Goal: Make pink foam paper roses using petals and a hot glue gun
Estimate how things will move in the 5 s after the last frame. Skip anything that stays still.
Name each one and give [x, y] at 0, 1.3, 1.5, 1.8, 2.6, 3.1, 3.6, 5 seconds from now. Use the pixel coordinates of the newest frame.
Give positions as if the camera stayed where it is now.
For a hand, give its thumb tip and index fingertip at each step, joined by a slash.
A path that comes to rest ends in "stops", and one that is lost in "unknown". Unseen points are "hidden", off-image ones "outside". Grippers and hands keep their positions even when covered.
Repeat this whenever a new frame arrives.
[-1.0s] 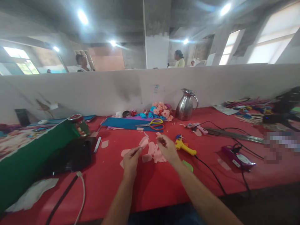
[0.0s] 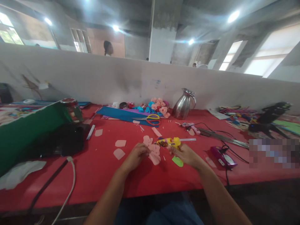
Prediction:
yellow hot glue gun: [172, 142] [167, 157] [167, 156] [167, 157] [168, 158] [169, 157] [167, 159] [175, 145]
pink foam rosebud on a stem: [154, 158] [151, 167] [151, 166] [151, 167] [151, 167] [151, 166] [151, 166] [144, 130]
left hand: [148, 153]/[150, 157] [145, 159]/[148, 164] [144, 159]/[147, 164] [144, 159]/[148, 163] [144, 159]/[147, 163] [145, 159]/[147, 163] [145, 159]/[148, 163] [146, 138]/[145, 137]
right hand: [170, 148]/[170, 154] [163, 164]/[157, 158] [164, 163]/[157, 157] [164, 164]/[157, 159] [163, 165]/[157, 158] [165, 163]/[160, 156] [163, 166]/[159, 161] [145, 140]/[144, 141]

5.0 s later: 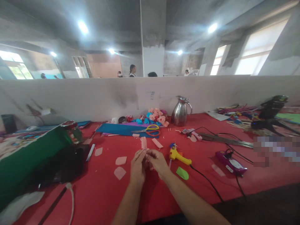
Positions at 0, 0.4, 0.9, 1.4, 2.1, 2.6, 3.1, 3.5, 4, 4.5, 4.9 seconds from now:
pink foam rosebud on a stem: [144, 144] [145, 145] [142, 148] [142, 148] [142, 150] [142, 148] [145, 148] [145, 148] [148, 150] [149, 149] [145, 147]
left hand: [146, 152]/[145, 151] [143, 151]/[143, 151] [142, 154]/[142, 156] [144, 155]/[142, 153] [147, 157]/[148, 152] [147, 156]/[148, 153] [148, 157]/[149, 153] [148, 157]/[149, 154] [149, 159]/[151, 156] [149, 157]/[148, 154] [146, 155]/[145, 154]
right hand: [145, 155]/[145, 156] [147, 156]/[146, 157] [144, 159]/[145, 160] [144, 160]/[144, 160] [147, 157]/[143, 158] [150, 155]/[148, 152] [150, 155]/[149, 156] [151, 156]/[149, 155] [148, 155]/[149, 156] [148, 155]/[149, 156] [181, 157]/[180, 148]

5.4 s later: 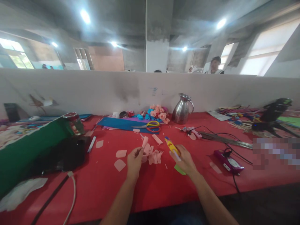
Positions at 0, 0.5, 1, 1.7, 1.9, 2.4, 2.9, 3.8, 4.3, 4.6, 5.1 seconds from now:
yellow hot glue gun: [172, 148] [166, 152] stops
right hand: [172, 152]/[172, 150] [162, 156]/[164, 163] [161, 156]/[165, 165] [160, 157]/[164, 165] [161, 156]/[164, 164] [160, 157]/[164, 165] [159, 157]/[163, 163] [159, 158]/[161, 163] [159, 157]/[160, 161] stops

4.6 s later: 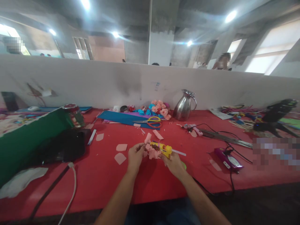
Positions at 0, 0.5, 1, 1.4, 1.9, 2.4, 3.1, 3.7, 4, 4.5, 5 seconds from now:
yellow hot glue gun: [164, 149] [165, 149] [165, 148] [163, 148] [163, 148] [164, 144] [176, 144] [190, 148] stops
pink foam rosebud on a stem: [148, 138] [148, 138] [148, 137] [147, 137] [148, 137] [148, 137] [145, 141] [150, 144] stops
right hand: [160, 153]/[160, 157] [160, 153]/[160, 155] [159, 152]/[159, 155] [158, 152]/[159, 156] [158, 152]/[159, 155] [158, 148]/[158, 150] [180, 148]/[177, 138] [157, 140]/[153, 139] [158, 140]/[154, 141] [157, 142]/[153, 141] [154, 140]/[151, 144]

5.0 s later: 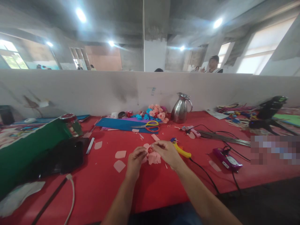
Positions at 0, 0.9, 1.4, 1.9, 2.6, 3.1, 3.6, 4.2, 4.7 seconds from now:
pink foam rosebud on a stem: [150, 150] [153, 151] [154, 149] [152, 148] [149, 147] [148, 147] [153, 153] [155, 155] [155, 155]
left hand: [148, 152]/[149, 152] [150, 154]/[150, 154] [150, 154]/[150, 154] [148, 152]/[148, 153] [146, 151]/[146, 150] [148, 152]/[147, 152] [149, 153]/[150, 156] [150, 156]/[152, 158] [152, 155]/[153, 158]
right hand: [153, 145]/[150, 149] [155, 147]/[151, 148] [156, 147]/[152, 149] [154, 145]/[154, 145] [154, 145]/[153, 142] [157, 142]/[154, 140] [158, 152]/[153, 149] [159, 154]/[158, 156] [164, 151]/[162, 155]

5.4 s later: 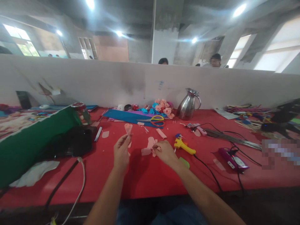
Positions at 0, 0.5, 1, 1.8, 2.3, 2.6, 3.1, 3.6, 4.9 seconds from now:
pink foam rosebud on a stem: [128, 129] [135, 130] [142, 133] [142, 134] [135, 132] [134, 132] [135, 132] [136, 133] [140, 132]
pink foam petal: [152, 147] [148, 144] [150, 142] [150, 146] [156, 148] [155, 149] [155, 150] [150, 145] [148, 139]
left hand: [130, 136]/[129, 134] [135, 139]/[134, 137] [139, 141]/[139, 140] [138, 141]/[138, 140] [133, 140]/[132, 138] [132, 140]/[132, 138] [133, 141]/[133, 139] [134, 141]/[134, 139] [143, 139]/[140, 140]
right hand: [156, 149]/[152, 150] [151, 146]/[150, 147] [152, 145]/[152, 140] [154, 146]/[150, 145] [159, 143]/[156, 142] [157, 142]/[155, 138] [156, 144]/[154, 146] [152, 148]/[150, 148] unknown

